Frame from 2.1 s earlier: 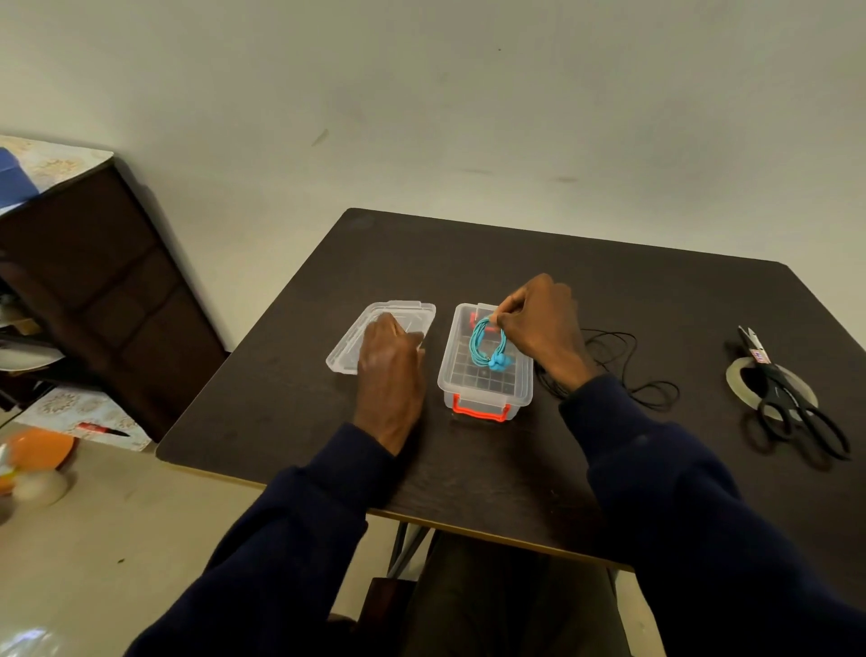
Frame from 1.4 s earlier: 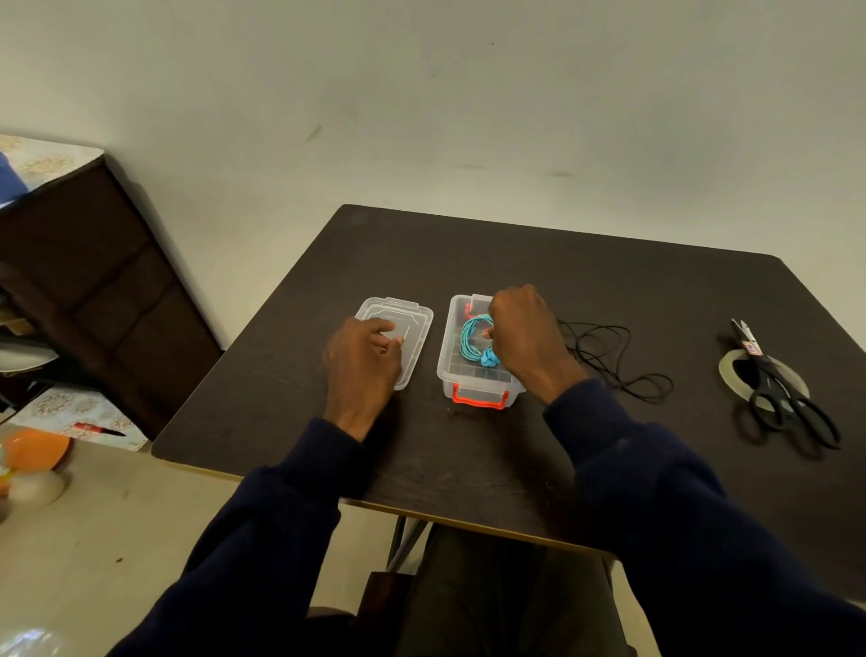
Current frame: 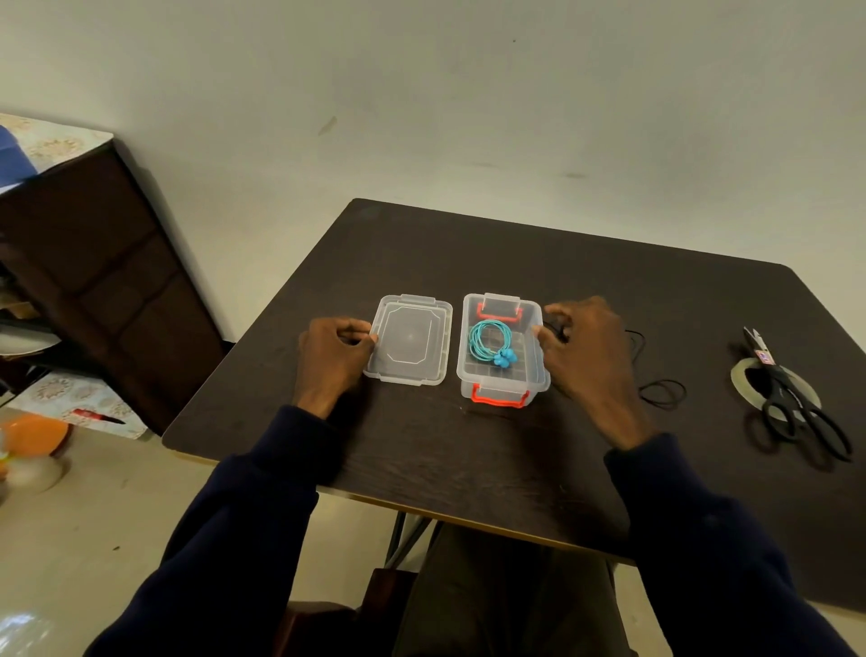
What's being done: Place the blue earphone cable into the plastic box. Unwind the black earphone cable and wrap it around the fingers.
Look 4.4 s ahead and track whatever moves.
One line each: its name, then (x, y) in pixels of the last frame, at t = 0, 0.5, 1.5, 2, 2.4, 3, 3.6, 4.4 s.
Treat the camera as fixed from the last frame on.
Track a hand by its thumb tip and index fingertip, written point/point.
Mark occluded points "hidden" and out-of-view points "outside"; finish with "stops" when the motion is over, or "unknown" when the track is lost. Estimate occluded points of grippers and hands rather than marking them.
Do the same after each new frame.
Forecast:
clear plastic box with red latches: (502, 350) (483, 337) (547, 329) stops
clear plastic lid: (409, 340) (389, 328) (466, 319) stops
black earphones: (647, 377) (647, 377) (647, 377) (647, 377) (647, 377) (618, 351) (618, 343) (664, 384)
left hand: (373, 334)/(370, 328) (356, 325)/(352, 320) (370, 317)/(361, 305) (445, 321)/(426, 315) (450, 319)/(439, 310) (492, 349)/(461, 315) (501, 330)/(473, 305) (548, 353)/(563, 375)
right hand: (530, 329)/(544, 312) (513, 335)/(521, 323) (567, 340)/(566, 333) (622, 355)/(619, 342) (598, 361)/(599, 351) (569, 378)/(570, 383) (575, 367)/(576, 367) (577, 361)/(571, 351)

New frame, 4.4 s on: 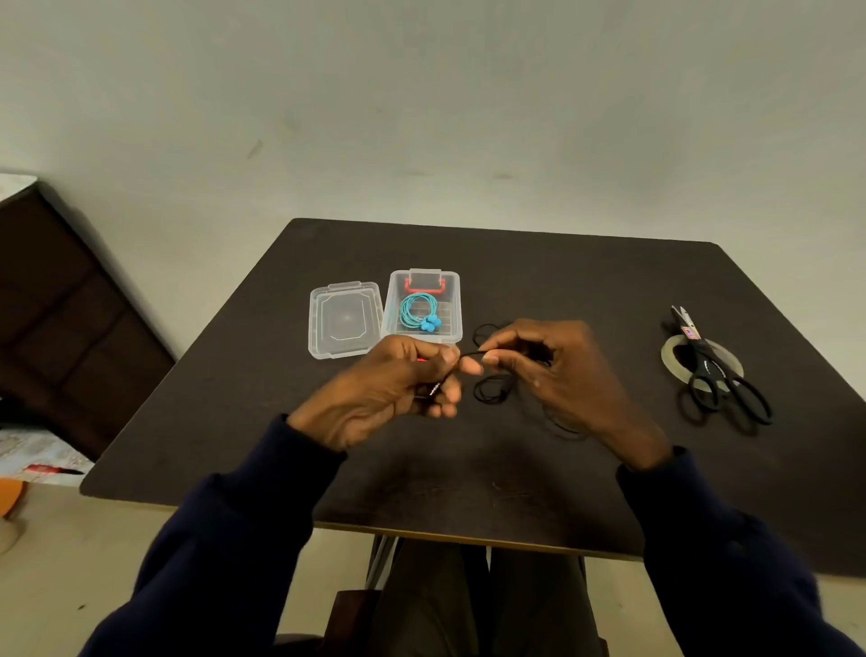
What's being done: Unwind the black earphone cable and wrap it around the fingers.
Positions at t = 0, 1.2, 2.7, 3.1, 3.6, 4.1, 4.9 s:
black earphones: (492, 371) (526, 386) (498, 388) (496, 377) (497, 376) (490, 372) (475, 367)
left hand: (457, 351)/(477, 371) (371, 415)/(398, 397) (479, 392)/(480, 378) (432, 378)/(430, 369) (363, 375)/(310, 334) (431, 365)/(434, 358) (465, 361)/(469, 352)
right hand: (489, 355)/(483, 347) (529, 360)/(518, 355) (482, 376)/(476, 371) (503, 373)/(499, 358) (514, 364)/(506, 366) (513, 361)/(506, 360) (481, 359)/(475, 355)

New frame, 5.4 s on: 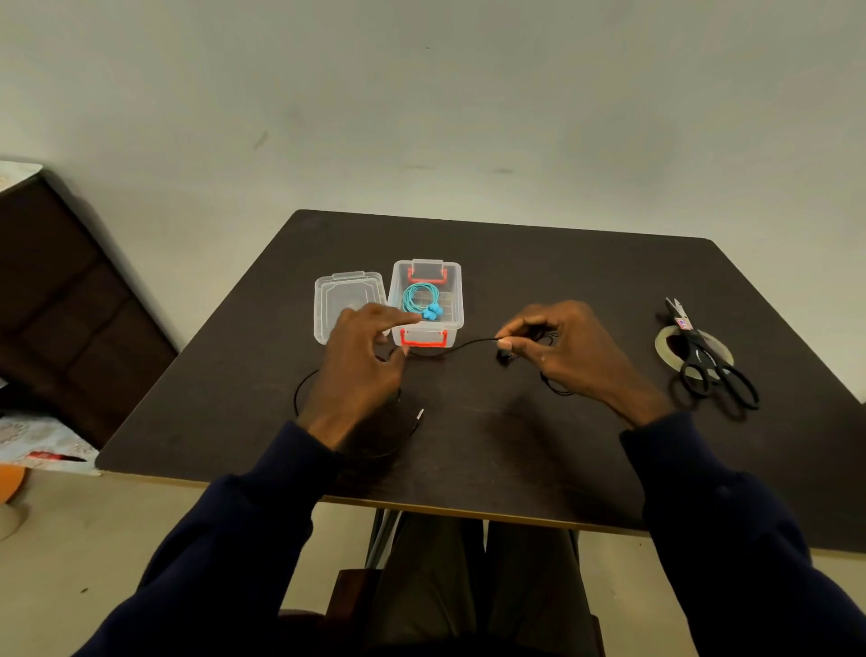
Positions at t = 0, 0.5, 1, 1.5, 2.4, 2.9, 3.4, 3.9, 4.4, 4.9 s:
black earphones: (480, 343) (470, 334) (470, 340) (459, 335) (469, 362) (464, 375) (436, 407) (427, 394) (427, 405) (422, 401)
left hand: (407, 345)/(417, 320) (445, 332)/(449, 319) (435, 360)/(427, 313) (412, 336)/(412, 337) (457, 328)/(459, 340) (459, 359)/(459, 348) (402, 360)/(398, 354) (443, 455)/(452, 456) (402, 335)/(404, 325) (429, 342)/(458, 360)
right hand: (502, 343)/(496, 337) (489, 342)/(492, 326) (490, 334)/(485, 328) (514, 336)/(509, 326) (501, 325)/(497, 321) (539, 333)/(533, 328) (510, 388)/(496, 348) (473, 385)/(458, 372) (442, 366)/(434, 344) (449, 329)/(437, 321)

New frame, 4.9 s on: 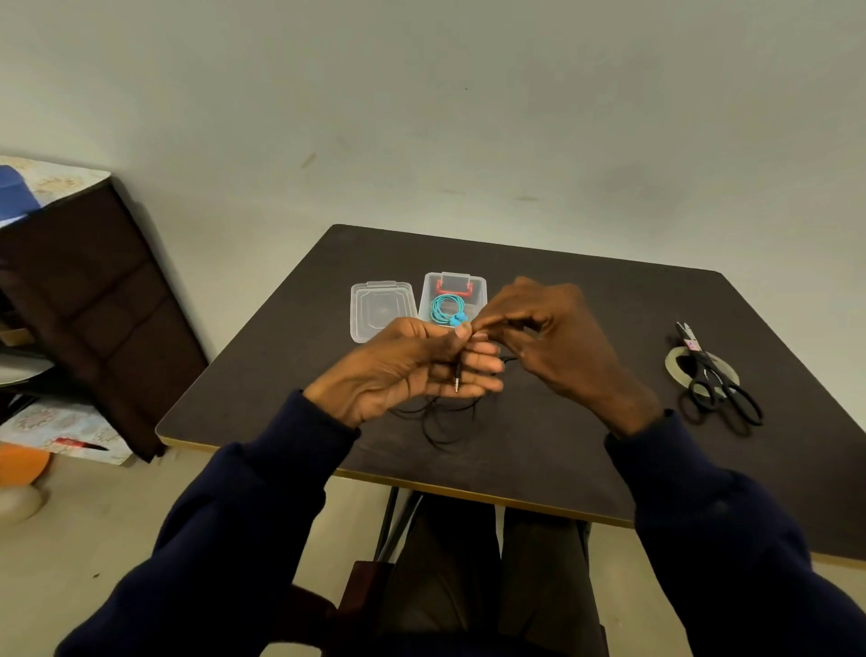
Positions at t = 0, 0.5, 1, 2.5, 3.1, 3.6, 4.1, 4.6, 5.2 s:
black earphones: (457, 386) (477, 381) (507, 377) (486, 356) (516, 349) (475, 343) (530, 368) (473, 314) (502, 345)
left hand: (469, 333)/(490, 353) (499, 305)/(528, 281) (515, 314)/(531, 272) (477, 273)/(487, 253) (503, 309)/(519, 321) (471, 260)/(491, 254) (503, 317)/(513, 360) (474, 269)/(499, 253) (498, 322)/(505, 362)
right hand: (484, 325)/(474, 317) (505, 321)/(494, 340) (531, 322)/(511, 336) (486, 356)/(485, 374) (520, 296)/(510, 296) (481, 369)/(464, 369) (523, 318)/(523, 318) (481, 350)/(465, 357) (507, 348)/(506, 345)

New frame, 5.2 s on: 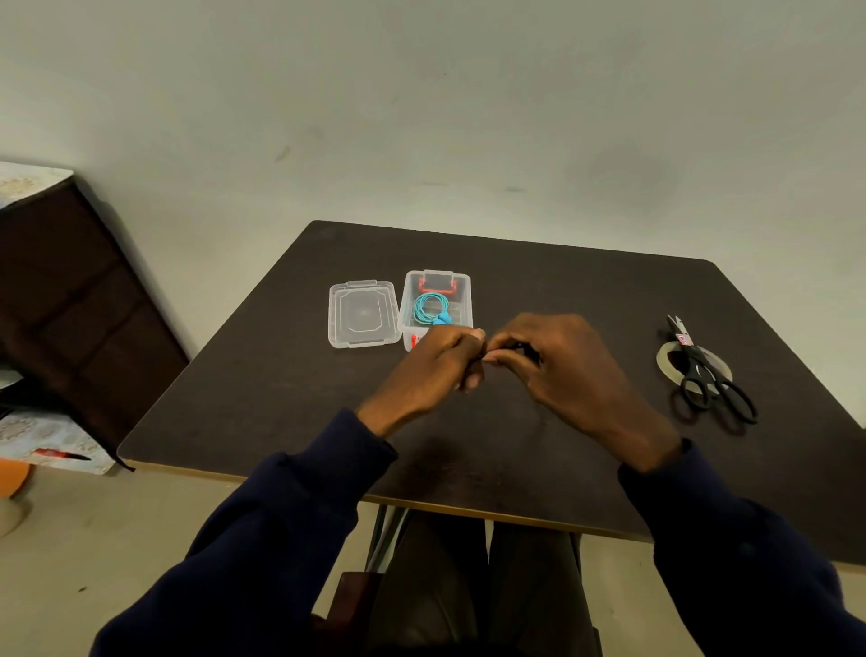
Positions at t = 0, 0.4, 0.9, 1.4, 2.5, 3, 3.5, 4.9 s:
black earphones: (483, 352) (485, 355) (437, 299) (431, 313) (450, 328) (480, 349) (445, 311) (462, 349)
left hand: (479, 328)/(487, 370) (476, 339)/(471, 356) (402, 269)/(395, 273) (428, 273)/(451, 274) (451, 295)/(473, 305) (475, 313)/(500, 356) (434, 275)/(451, 271) (451, 316)/(442, 346)
right hand: (488, 355)/(488, 351) (502, 341)/(494, 324) (498, 364)/(483, 372) (480, 415)/(448, 417) (462, 380)/(446, 380) (501, 304)/(491, 316) (468, 342)/(449, 356) (480, 352)/(457, 355)

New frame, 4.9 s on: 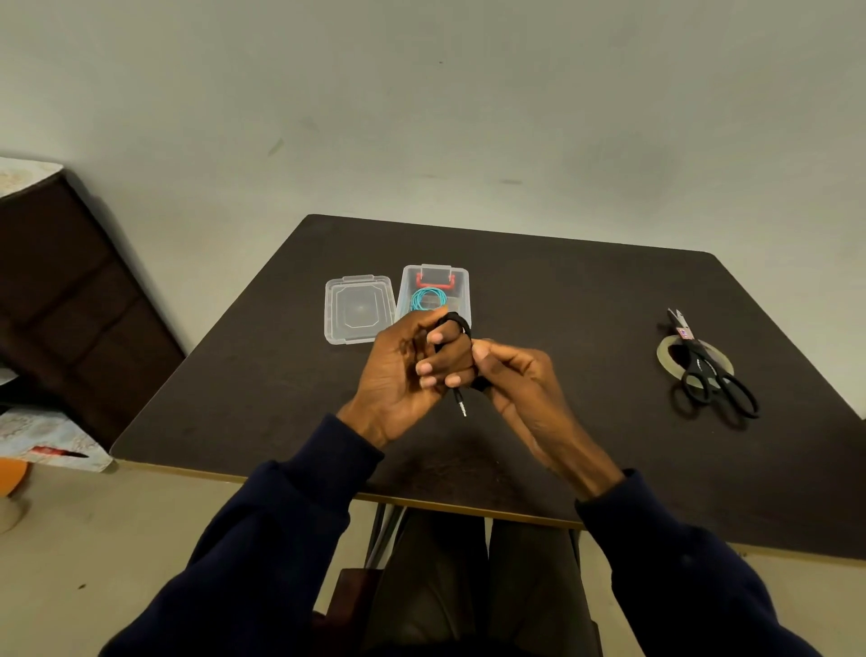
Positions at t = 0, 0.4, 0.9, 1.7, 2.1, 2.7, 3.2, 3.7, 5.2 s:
left hand: (447, 312)/(439, 343) (456, 313)/(452, 351) (446, 314)/(439, 345) (455, 330)/(479, 338) (453, 323)/(467, 350) (449, 324)/(451, 347) (448, 314)/(452, 323) (454, 308)/(457, 329) (450, 324)/(465, 346)
right hand: (477, 348)/(454, 351) (474, 344)/(464, 342) (468, 353)/(461, 344) (469, 357)/(463, 348) (471, 357)/(461, 354) (489, 356)/(474, 351) (497, 358)/(485, 345) (485, 345)/(487, 333) (453, 365)/(468, 348)

